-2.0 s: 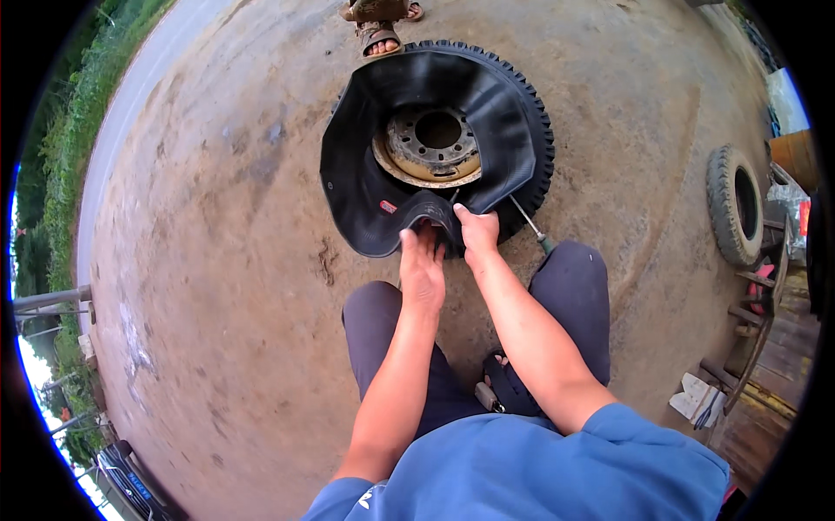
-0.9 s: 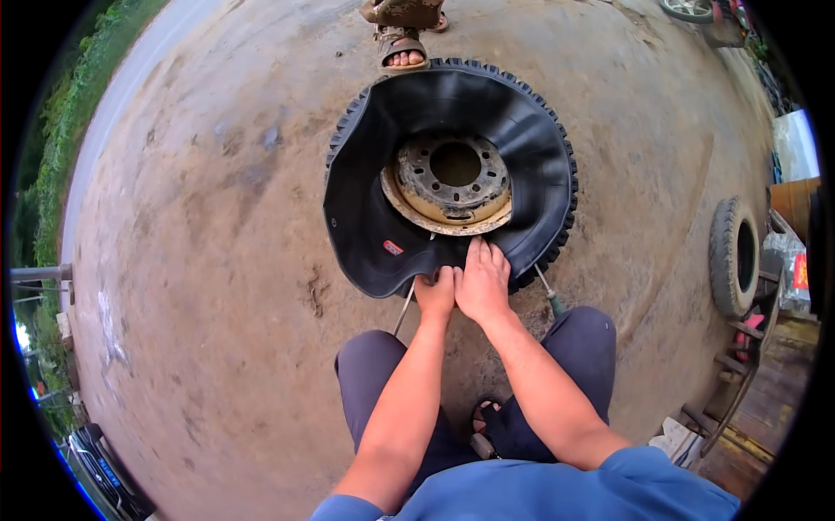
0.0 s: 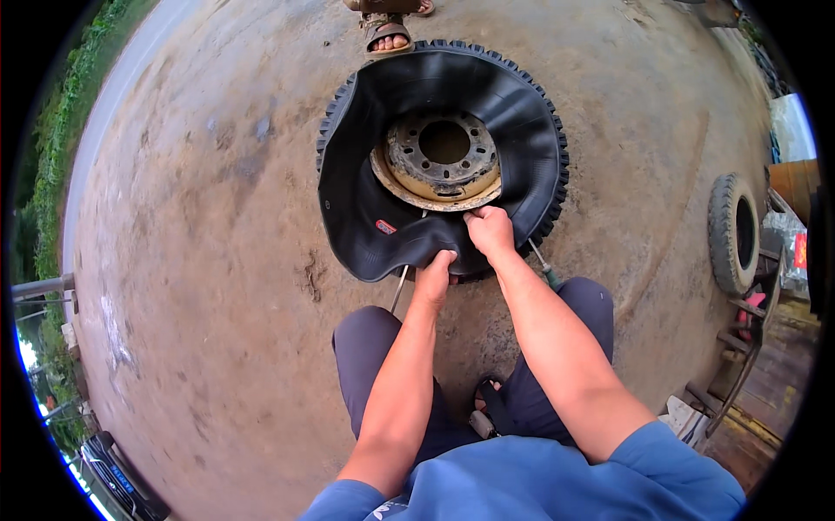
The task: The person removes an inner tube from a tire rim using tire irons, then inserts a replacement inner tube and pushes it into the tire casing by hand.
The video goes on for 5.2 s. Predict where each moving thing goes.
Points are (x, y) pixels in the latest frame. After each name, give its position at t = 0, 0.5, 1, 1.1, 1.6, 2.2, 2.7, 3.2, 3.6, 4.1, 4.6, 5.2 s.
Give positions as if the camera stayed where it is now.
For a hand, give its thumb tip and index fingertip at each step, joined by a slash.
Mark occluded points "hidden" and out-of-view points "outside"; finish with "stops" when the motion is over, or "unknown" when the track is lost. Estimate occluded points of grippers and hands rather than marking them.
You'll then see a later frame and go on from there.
black rubber inner tube flap: (441, 86) (438, 83) (432, 87) (427, 87) (433, 87) (438, 89) (433, 91) (419, 88) (437, 104) (445, 163) (468, 76) (468, 196)
left hand: (444, 249)/(449, 249) (449, 264)/(464, 266) (457, 243)/(448, 225) (451, 238)/(442, 221) (444, 229)/(444, 220) (432, 234)/(432, 223) (424, 220)/(429, 212) (420, 227)/(417, 213) (423, 224)/(422, 211) (433, 221)/(428, 208) (435, 216)/(430, 204) (431, 213)/(429, 203)
right hand: (463, 215)/(465, 213) (457, 219)/(459, 223) (455, 212)/(462, 216) (455, 223)/(463, 218) (484, 243)/(476, 252) (466, 235)/(465, 232) (462, 227)/(462, 230) (542, 181)/(566, 181) (552, 188)/(552, 184) (549, 130)/(564, 115) (566, 71)/(572, 87) (528, 249)/(546, 224)

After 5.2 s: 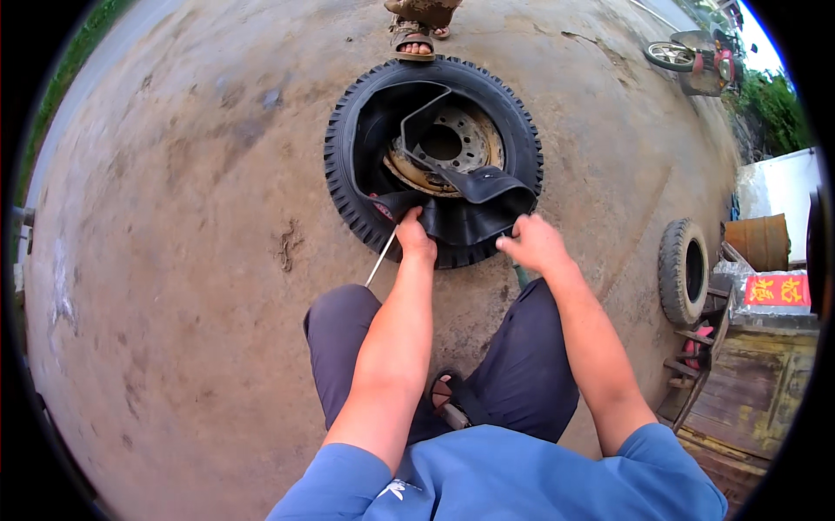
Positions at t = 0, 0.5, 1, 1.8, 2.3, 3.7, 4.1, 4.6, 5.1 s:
black rubber inner tube flap: (457, 193) (429, 182) stops
green-handled screwdriver: (521, 272) (524, 247) (562, 316) (527, 352) stops
red-handled screwdriver: (380, 259) (380, 259) (385, 272) (513, 348) stops
small metal valve nut: hidden hidden hidden hidden hidden outside outside (355, 520) hidden
left hand: (419, 206)/(417, 197) (429, 227)/(434, 244) (355, 308)/(350, 319) (472, 410)/(467, 406) outside outside outside (351, 511)/(369, 518) (417, 234)/(414, 229)
right hand: (505, 243)/(521, 225) (537, 273)/(524, 273) (569, 330)/(562, 333) (519, 407)/(521, 401) (556, 405)/(554, 404) outside outside outside/(346, 519) (442, 265)/(443, 271)

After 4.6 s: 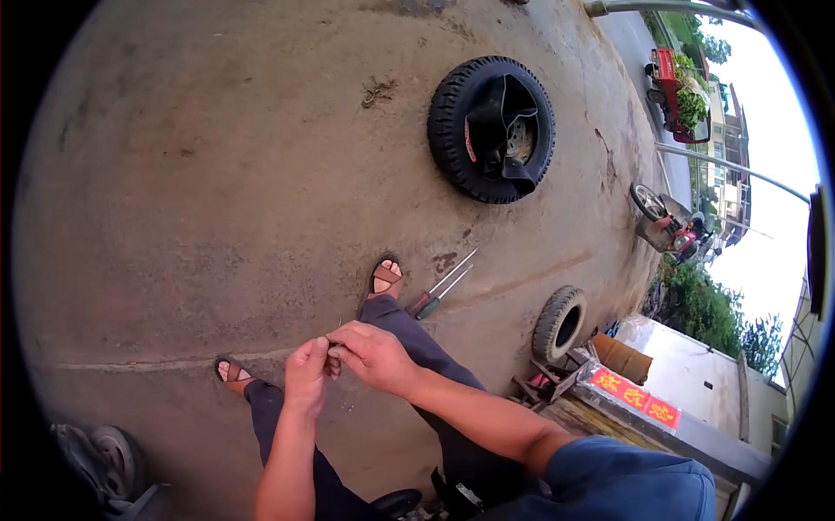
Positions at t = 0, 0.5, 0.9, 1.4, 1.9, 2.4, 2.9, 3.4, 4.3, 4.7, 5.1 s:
small metal valve nut: (327, 346) hidden hidden hidden (482, 150) stops
left hand: (319, 337)/(332, 351) (511, 167)/(507, 164) (491, 140)/(484, 138) (474, 141)/(467, 140) (479, 148)/(479, 148) (479, 150)/(479, 148) (479, 152)/(476, 145) (482, 149)/(482, 146) stops
right hand: (338, 353)/(331, 338) (479, 190)/(472, 193) (498, 158)/(495, 159) (493, 151)/(492, 153) (491, 150)/(482, 155) (496, 148)/(488, 150) (493, 147)/(486, 151) (492, 153)/(489, 152) (489, 156)/(491, 158) stops

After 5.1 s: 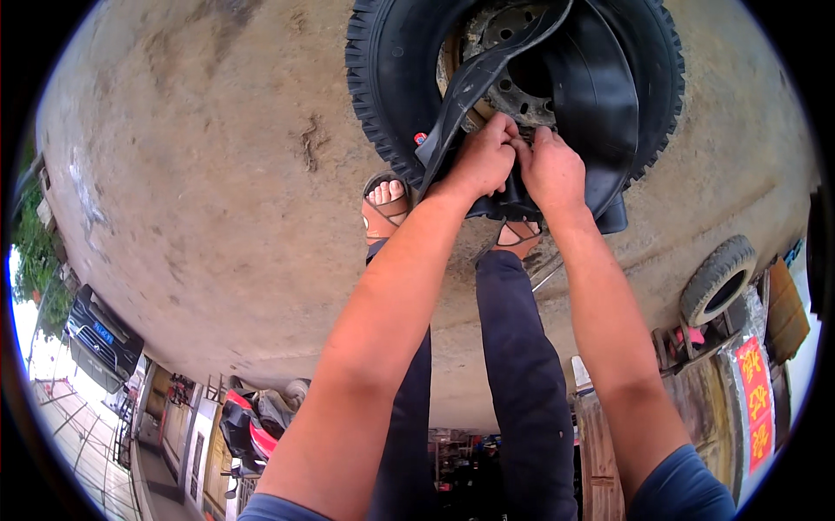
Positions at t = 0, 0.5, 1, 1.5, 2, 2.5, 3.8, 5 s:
black rubber inner tube flap: (581, 91) (581, 91) (581, 91) (583, 105) (597, 117) (561, 99) (413, 79) (445, 67)
black treaded truck tire: (515, 81) (515, 81) (515, 81) (515, 81) (515, 81) (515, 81) (515, 81) (563, 74)
left hand: (507, 152)/(515, 136) (507, 149)/(515, 136) (498, 141)/(504, 128) (481, 26)/outside (423, 167)/(394, 169) (399, 148)/(370, 151) (510, 205)/(527, 172) (622, 154)/(632, 116)
right hand: (528, 146)/(537, 147) (529, 143)/(538, 146) (507, 149)/(505, 142) (607, 102)/(645, 92) (719, 214)/(731, 186) (664, 206)/(667, 168) (588, 209)/(590, 165) (628, 178)/(642, 162)

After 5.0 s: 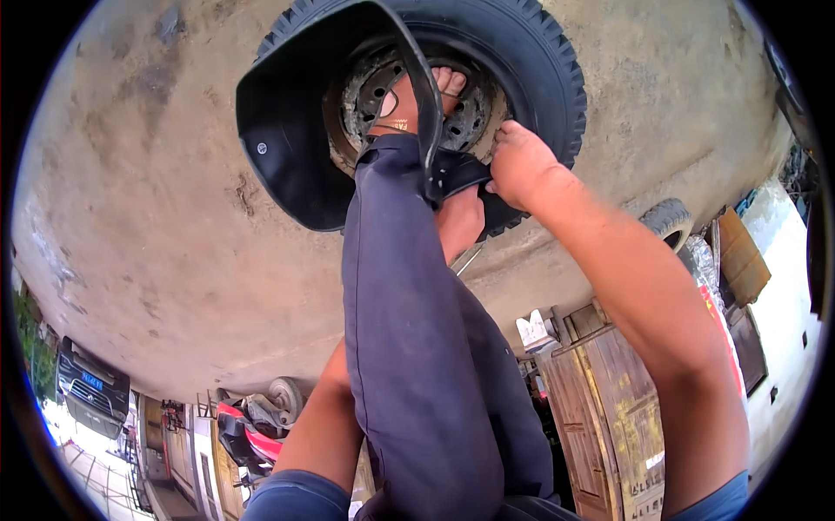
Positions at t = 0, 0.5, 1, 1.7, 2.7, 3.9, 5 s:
black rubber inner tube flap: (320, 117) (318, 96) (307, 110) (343, 103) (343, 95) (321, 57) (391, 29)
black treaded truck tire: (424, 104) (390, 105) (387, 110) (402, 107) (401, 104) (411, 115) (393, 109)
left hand: (482, 174)/(490, 136) (464, 164)/(461, 145) (331, 212)/(337, 194) (325, 185)/(324, 178) (383, 177)/(328, 160) (473, 163)/(471, 160) (113, 322)/(125, 265)
right hand: (491, 192)/(510, 171) (484, 218)/(498, 178) (467, 197)/(490, 174) (445, 193)/(482, 186) (455, 195)/(485, 179) (476, 208)/(474, 193) (526, 322)/(523, 312)

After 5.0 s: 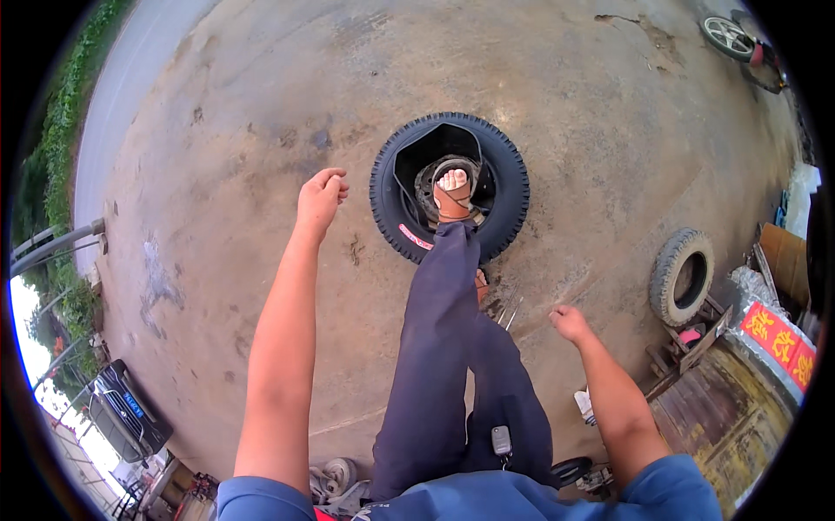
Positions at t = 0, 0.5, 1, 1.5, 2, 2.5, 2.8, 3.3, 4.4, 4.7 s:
black rubber inner tube flap: (437, 143) (437, 143) (437, 143) (424, 161) (430, 177) (441, 178) (441, 186) (444, 172) (440, 171) (450, 176)
left hand: (339, 180)/(346, 175) (320, 273)/(325, 273) (347, 231)/(352, 231) (399, 224)/(399, 225) (418, 217)/(419, 216) (412, 224)/(408, 226) (414, 219)/(410, 221) (419, 218)/(416, 220) stops
right hand: (550, 313)/(550, 313) (465, 232)/(457, 242) (409, 196)/(433, 196) (431, 173)/(433, 185) (440, 200)/(439, 205) (413, 225)/(418, 225) (411, 235)/(412, 234) (420, 227)/(424, 230) (423, 186)/(419, 197) (417, 198)/(420, 207)

